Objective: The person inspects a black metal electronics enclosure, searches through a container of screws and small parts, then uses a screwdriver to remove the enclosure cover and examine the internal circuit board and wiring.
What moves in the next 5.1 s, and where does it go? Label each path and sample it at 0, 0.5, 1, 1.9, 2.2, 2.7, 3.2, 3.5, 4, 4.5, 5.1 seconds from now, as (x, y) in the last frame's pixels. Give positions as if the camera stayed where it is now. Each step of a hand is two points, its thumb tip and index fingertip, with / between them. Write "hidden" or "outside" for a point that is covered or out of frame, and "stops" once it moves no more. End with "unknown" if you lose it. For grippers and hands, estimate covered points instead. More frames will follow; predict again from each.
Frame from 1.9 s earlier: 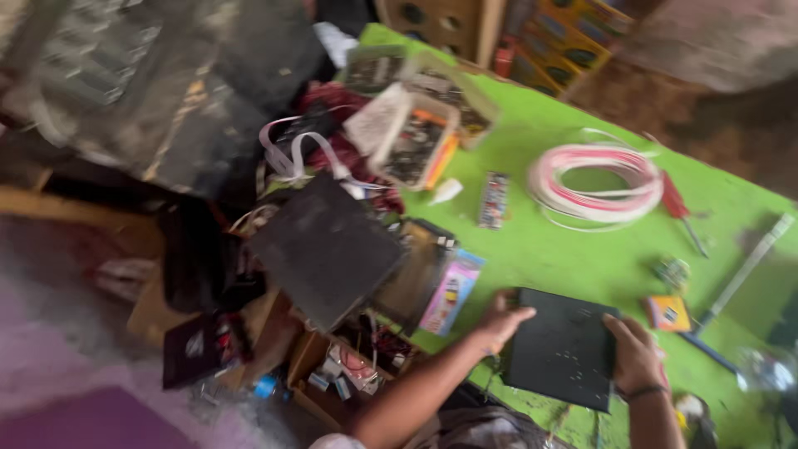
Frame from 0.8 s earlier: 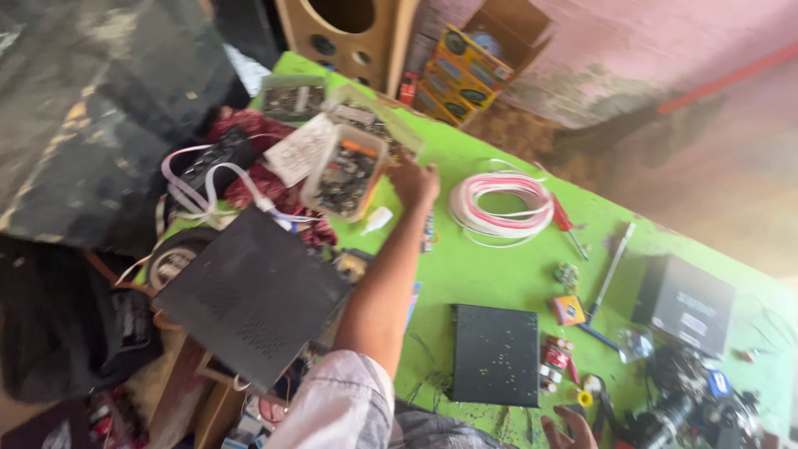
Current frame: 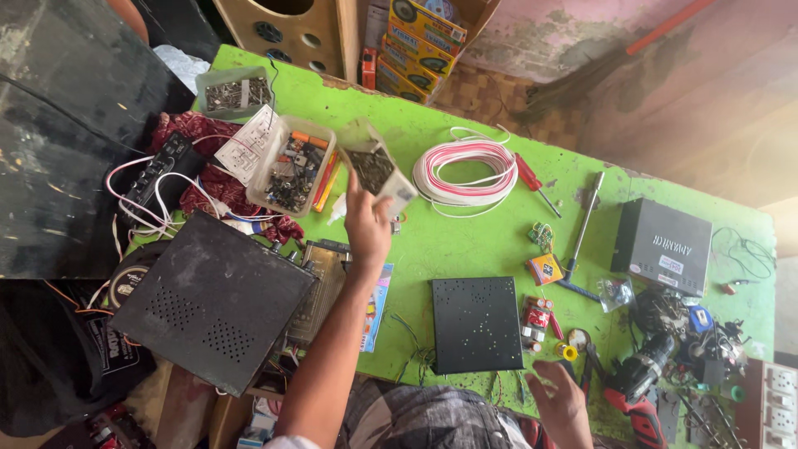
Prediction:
plastic tub of screws: (375, 168) (486, 320) (510, 351) (621, 413) (615, 409) (605, 414) (609, 415) (607, 414) (600, 404) stops
flat metal plate with holes: (400, 178) (502, 291) (499, 314) hidden hidden hidden outside outside hidden hidden hidden
left hand: (387, 195)/(373, 203) (453, 390)/(460, 347) (491, 339)/(478, 274) outside/(557, 343) (597, 441)/(552, 336) (583, 444)/(541, 342) outside/(542, 342) outside/(541, 340) (577, 438)/(537, 338) (576, 430)/(533, 335) (572, 424)/(529, 334)
right hand: (528, 373)/(536, 360) (488, 352)/(497, 315) (542, 373)/(556, 316) outside outside outside (628, 422)/(630, 401) (608, 411)/(618, 377) outside outside outside/(580, 441)

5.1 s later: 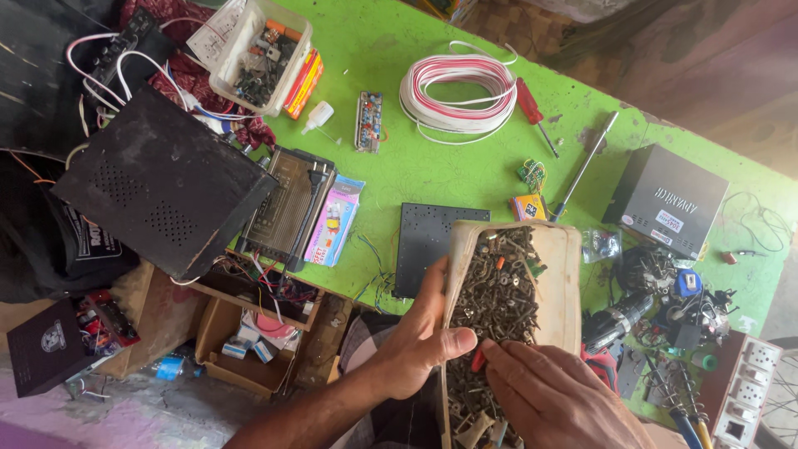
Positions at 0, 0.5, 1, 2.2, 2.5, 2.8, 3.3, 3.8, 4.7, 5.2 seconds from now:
left hand: (468, 335)/(465, 254) (472, 346)/(464, 253) (477, 340)/(461, 255) (482, 328)/(470, 246) (473, 325)/(466, 245) (471, 330)/(462, 248) (467, 320)/(461, 250) (473, 339)/(459, 251) (474, 369)/(468, 258) (462, 358)/(456, 262)
right hand: (512, 411)/(493, 367) (505, 412)/(486, 365) (499, 355)/(487, 324) (516, 370)/(483, 324) (561, 339)/(535, 305) (486, 367)/(469, 341) (529, 295)/(525, 261) (538, 315)/(539, 288) (511, 344)/(505, 275) (497, 402)/(479, 346)

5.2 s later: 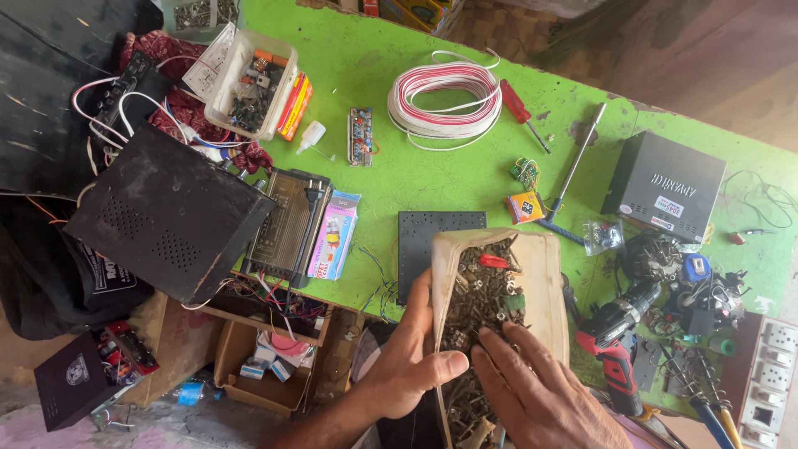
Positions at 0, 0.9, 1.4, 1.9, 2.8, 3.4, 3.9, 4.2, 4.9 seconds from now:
plastic tub of screws: (499, 331) (488, 332) (490, 329) (489, 324) (484, 329) (489, 336) (478, 328) stops
left hand: (459, 359)/(451, 265) (447, 374)/(440, 270) (450, 372)/(440, 269) (449, 365)/(440, 266) (447, 364)/(438, 268) (459, 363)/(447, 263) (444, 340)/(441, 255) (446, 341)/(441, 254) (436, 338)/(441, 252)
right hand: (505, 402)/(482, 346) (471, 410)/(459, 363) (470, 407)/(456, 358) (473, 404)/(457, 351) (478, 367)/(471, 329) (482, 283)/(473, 256) (538, 307)/(524, 283) (526, 310)/(522, 287) (562, 321)/(538, 308)

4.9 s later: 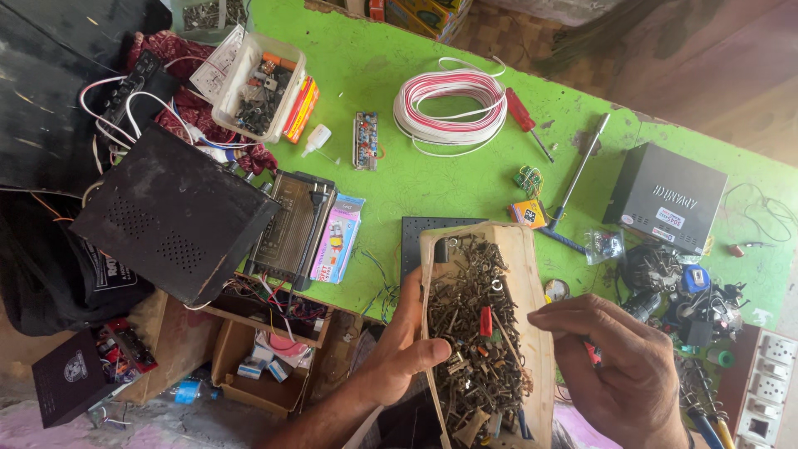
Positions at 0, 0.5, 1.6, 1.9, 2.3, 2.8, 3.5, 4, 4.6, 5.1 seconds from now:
left hand: (442, 346)/(447, 259) (440, 346)/(445, 263) (447, 339)/(441, 259) (446, 334)/(441, 256) (455, 339)/(444, 260) (452, 343)/(445, 262) (450, 341)/(447, 264) stops
right hand: (566, 331)/(543, 318) (541, 365)/(540, 346) outside/(480, 437) outside/(468, 423) outside/(468, 430) outside/(472, 440) outside/(471, 445) outside/(496, 419) (547, 380)/(543, 362) (548, 371)/(548, 358)

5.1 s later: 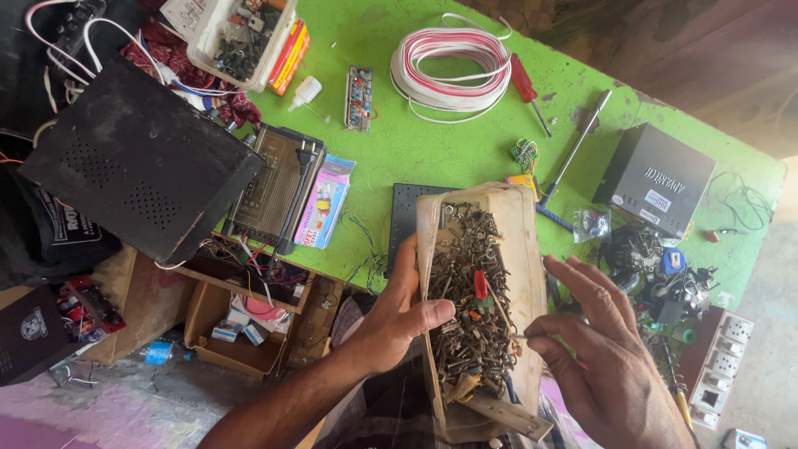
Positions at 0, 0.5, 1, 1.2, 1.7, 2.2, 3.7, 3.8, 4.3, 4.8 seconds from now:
right hand: (536, 345)/(536, 332) (535, 358)/(547, 322) (475, 391)/(471, 321) (480, 330)/(473, 283) (456, 381)/(443, 298) (509, 285)/(496, 256) (593, 304)/(581, 305) (606, 309)/(605, 311) (614, 334)/(615, 325) (600, 332)/(592, 317)

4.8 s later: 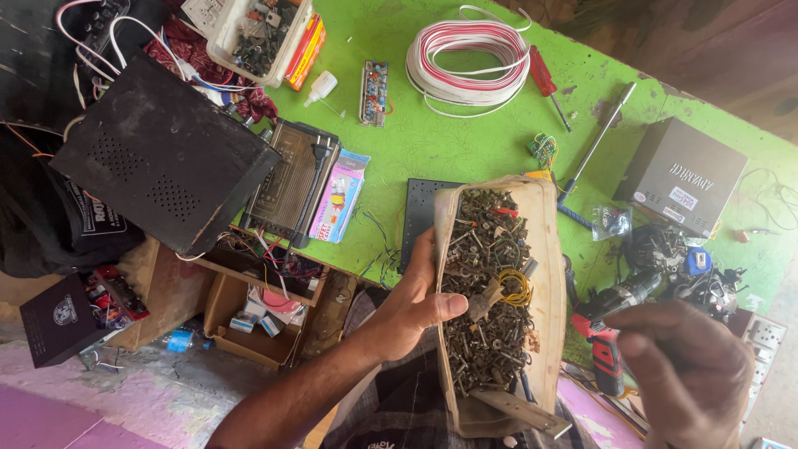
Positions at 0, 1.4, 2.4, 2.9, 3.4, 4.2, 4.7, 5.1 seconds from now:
plastic tub of screws: (499, 304) (500, 308) (496, 306) (500, 310) (476, 280) stops
flat metal plate with holes: (519, 410) (515, 411) (521, 409) hidden hidden hidden hidden (481, 297)
left hand: (458, 303)/(454, 225) (463, 299)/(460, 227) (461, 303)/(455, 228) (458, 307)/(459, 232) (436, 274)/(444, 212) (441, 270)/(446, 212) (441, 272)/(446, 212) (433, 273)/(440, 214)
right hand: (619, 332)/(611, 316) (548, 322)/(523, 297) (532, 348)/(514, 330) (490, 411)/(484, 391) (516, 370)/(507, 353) (482, 344)/(470, 334) (514, 372)/(499, 359) (517, 316)/(499, 297)

